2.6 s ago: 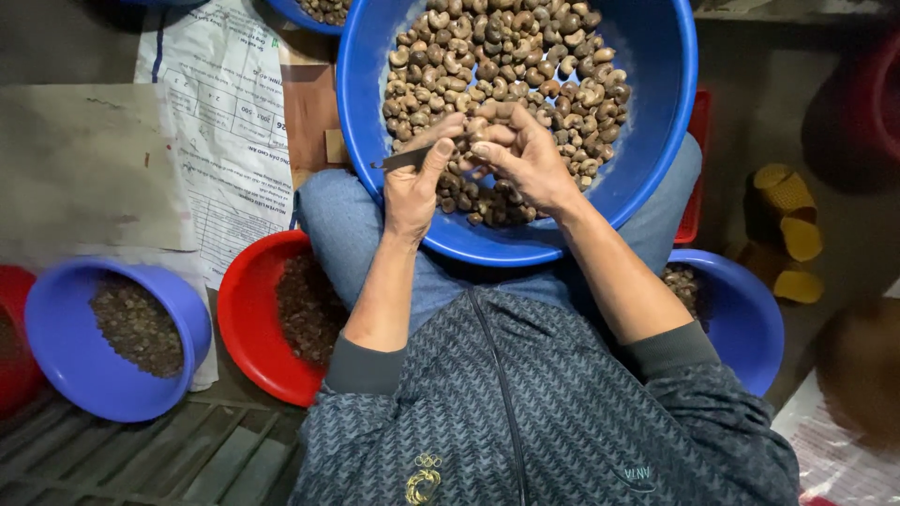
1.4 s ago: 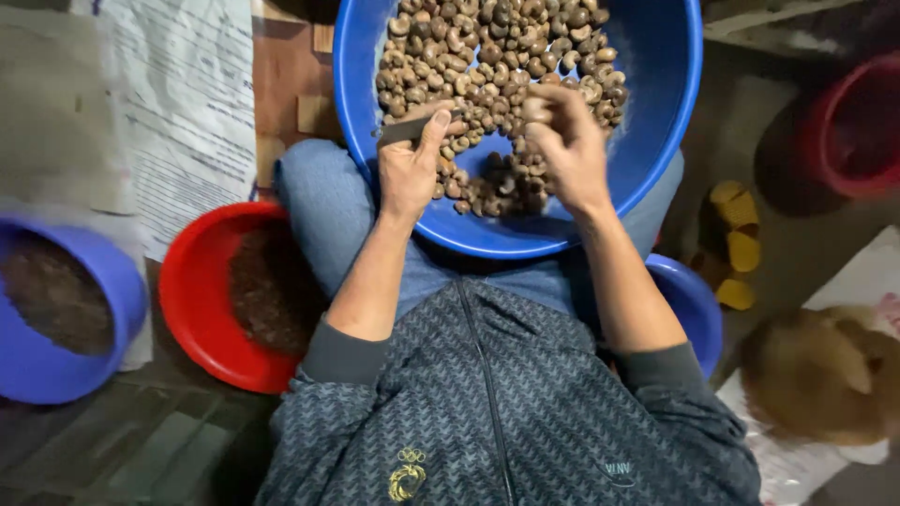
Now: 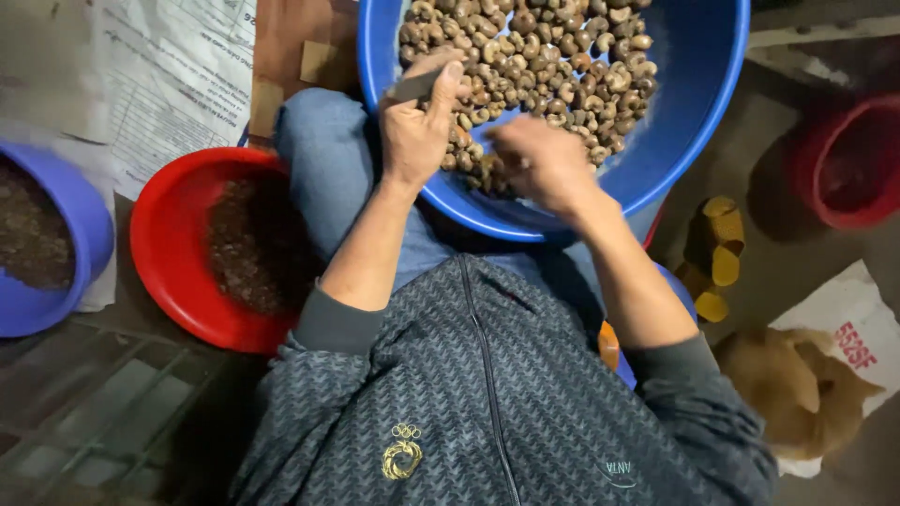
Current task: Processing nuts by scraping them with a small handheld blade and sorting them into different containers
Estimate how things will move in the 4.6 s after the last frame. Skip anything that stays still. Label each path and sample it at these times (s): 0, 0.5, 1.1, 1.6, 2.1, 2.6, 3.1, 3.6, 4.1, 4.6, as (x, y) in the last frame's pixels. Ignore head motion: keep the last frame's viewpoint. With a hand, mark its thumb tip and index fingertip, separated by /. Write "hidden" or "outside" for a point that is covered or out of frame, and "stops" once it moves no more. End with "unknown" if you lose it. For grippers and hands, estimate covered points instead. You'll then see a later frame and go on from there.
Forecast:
small dark scraping blade: (418, 86) (429, 86) (442, 102) (443, 100) stops
left hand: (455, 75)/(459, 56) (465, 80)/(469, 63) (483, 98)/(490, 81) (492, 97)/(501, 89) (488, 92)/(498, 87) (486, 97)/(494, 85) (484, 84)/(495, 74) (491, 92)/(500, 85) (483, 85)/(493, 78) (481, 84)/(498, 76)
right hand: (506, 162)/(484, 134) (478, 155)/(473, 132) (504, 108)/(505, 73) (486, 110)/(507, 80) (488, 110)/(506, 87) (489, 105)/(510, 85) (490, 108)/(513, 80) (492, 106)/(511, 82) (498, 108)/(513, 84) (488, 112)/(506, 87)

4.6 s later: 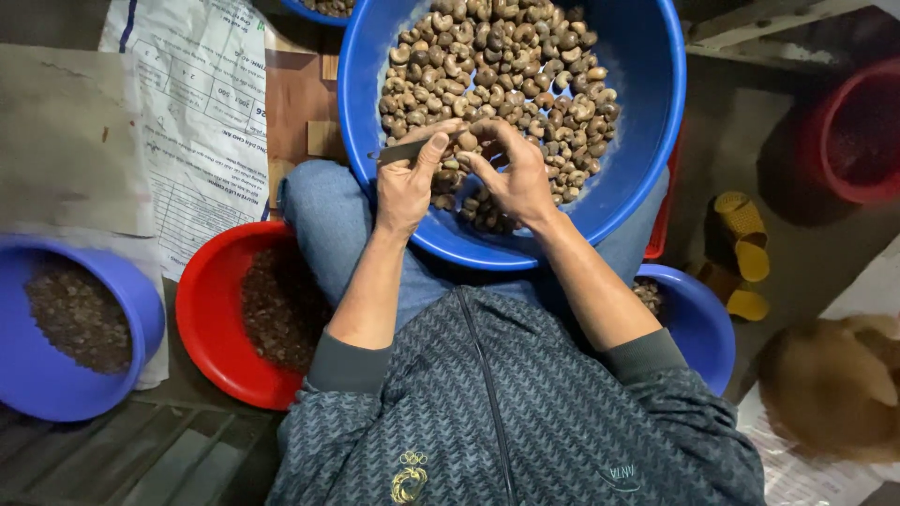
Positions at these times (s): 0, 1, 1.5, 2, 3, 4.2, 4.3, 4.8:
brown cashew nut: (467, 141) (468, 141) (468, 139) (476, 138) (474, 138) (501, 127) (542, 123) hidden
left hand: (442, 134)/(458, 125) (452, 139)/(461, 131) (449, 134)/(460, 126) (460, 144)/(470, 138) (459, 142)/(468, 131) (449, 139)/(455, 126) stops
right hand: (460, 155)/(472, 132) (471, 154)/(465, 122) (472, 154)/(471, 123) (473, 155)/(474, 112) (471, 154)/(474, 115) (495, 154)/(495, 106) (528, 146)/(537, 99) (661, 272)/(668, 271)

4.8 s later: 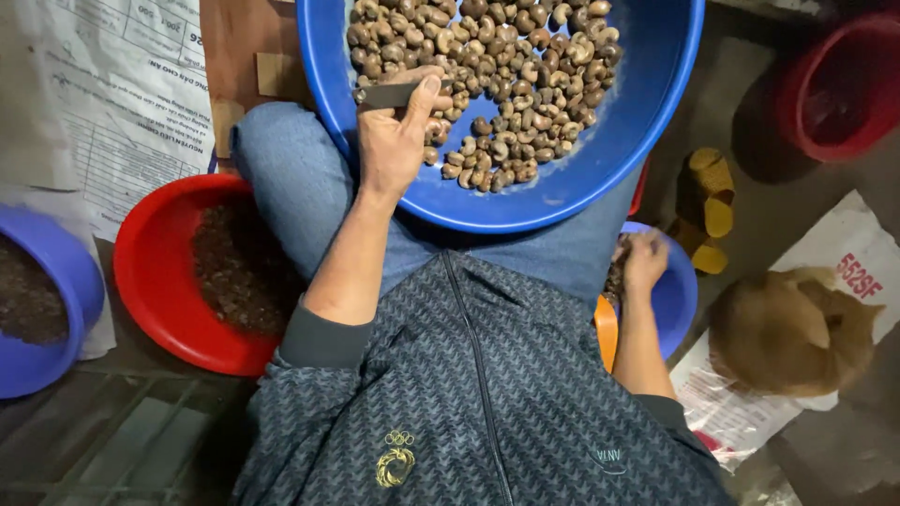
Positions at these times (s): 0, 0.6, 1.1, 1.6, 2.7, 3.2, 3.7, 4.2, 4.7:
small dark scraping blade: (394, 94) (385, 98) (372, 97) (396, 103) (388, 101) (400, 107) (406, 110) (394, 103) (397, 109)
left hand: (435, 84)/(440, 73) (426, 82)/(430, 61) (414, 82)/(419, 67) (439, 95)/(449, 81) (434, 87)/(444, 75) (453, 98)/(462, 91) (458, 100)/(464, 92) (444, 89)/(456, 84) (453, 97)/(459, 91)
right hand: (638, 234)/(645, 234) (724, 162)/(746, 147) (437, 138)/(430, 122) (462, 105)/(461, 76) (468, 112)/(467, 63) (459, 117)/(465, 68) (459, 116)/(465, 66) (456, 116)/(468, 68) (451, 115)/(466, 74)

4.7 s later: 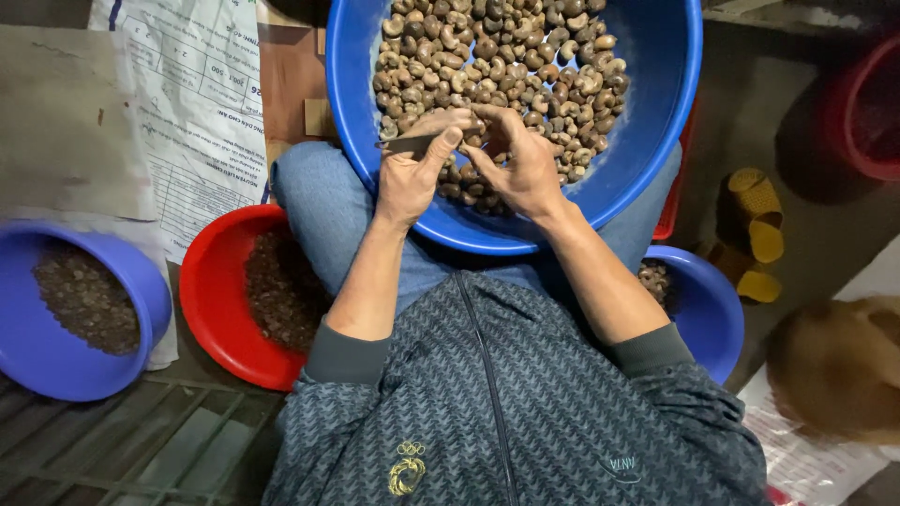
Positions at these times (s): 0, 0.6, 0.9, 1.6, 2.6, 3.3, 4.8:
right hand: (464, 146)/(476, 109) (466, 145)/(478, 111) (468, 144)/(480, 107) (472, 149)/(474, 108) (472, 151)/(479, 107) (477, 146)/(480, 104) (472, 143)/(494, 105)

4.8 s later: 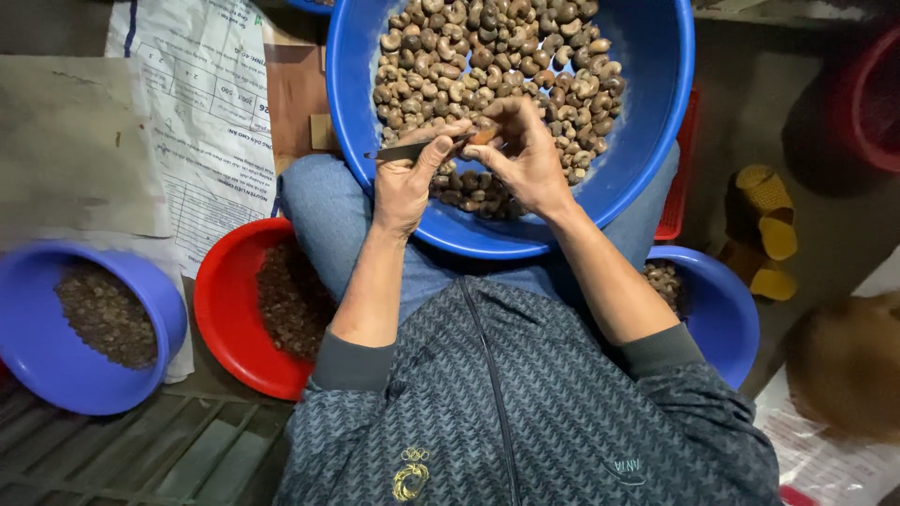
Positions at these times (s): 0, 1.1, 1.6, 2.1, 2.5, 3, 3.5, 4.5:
small dark scraping blade: (406, 152) (410, 140) (400, 137) (384, 148) (384, 143) (431, 147) (461, 143) (442, 138)
brown cashew nut: hidden hidden hidden hidden hidden (492, 120) (513, 128) (513, 125)
left hand: (448, 137)/(456, 130) (449, 131)/(450, 119) (438, 129)/(442, 112) (417, 133)/(416, 116) (413, 132)/(412, 120) (467, 136)/(477, 131) (502, 140)/(510, 131) (493, 134)/(497, 121)
right hand: (468, 147)/(488, 109) (699, 219)/(715, 216) (728, 221)/(750, 212) (468, 176)/(470, 162) (468, 180)/(473, 162) (514, 114)/(502, 110) (525, 134)/(529, 118) (516, 145)/(526, 107)

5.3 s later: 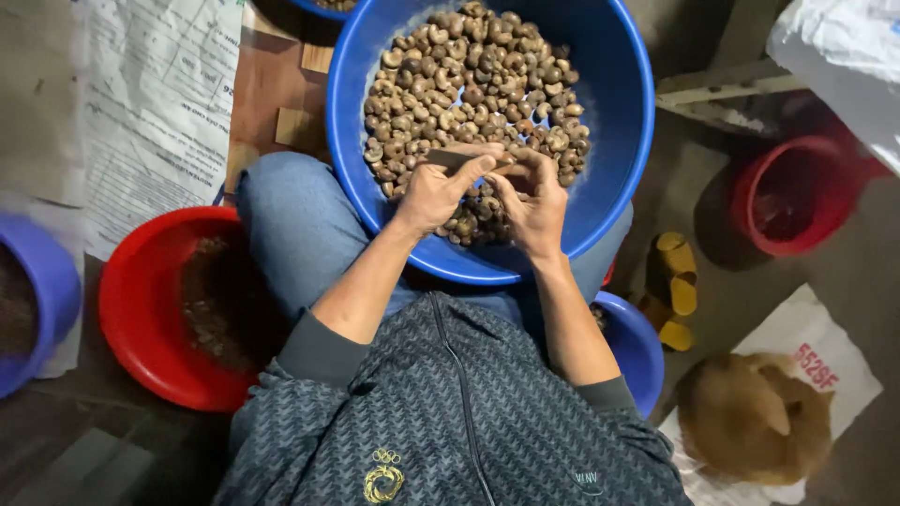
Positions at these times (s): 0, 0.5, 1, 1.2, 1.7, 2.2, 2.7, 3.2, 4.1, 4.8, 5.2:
small dark scraping blade: (451, 159) (444, 154) (445, 153) (447, 156) (446, 155) (448, 158) (449, 162) (449, 164) (444, 161) (440, 149) (434, 134)
left hand: (496, 162)/(501, 155) (487, 148)/(493, 142) (492, 146)/(495, 145) (494, 150)/(496, 147) (485, 155)/(490, 152) (495, 150)/(498, 149) (497, 156)/(505, 146) (496, 158)/(503, 145) (496, 155)/(502, 147) (480, 140)/(488, 138) (469, 140)/(474, 133)
right hand: (491, 177)/(515, 152) (489, 179)/(516, 157) (486, 173)/(513, 155) (489, 172)/(514, 152) (492, 173)/(512, 154) (496, 177)/(509, 145) (514, 171)/(515, 139) (522, 170)/(513, 141) (509, 172)/(511, 141) (549, 180)/(562, 154) (621, 292)/(619, 290)

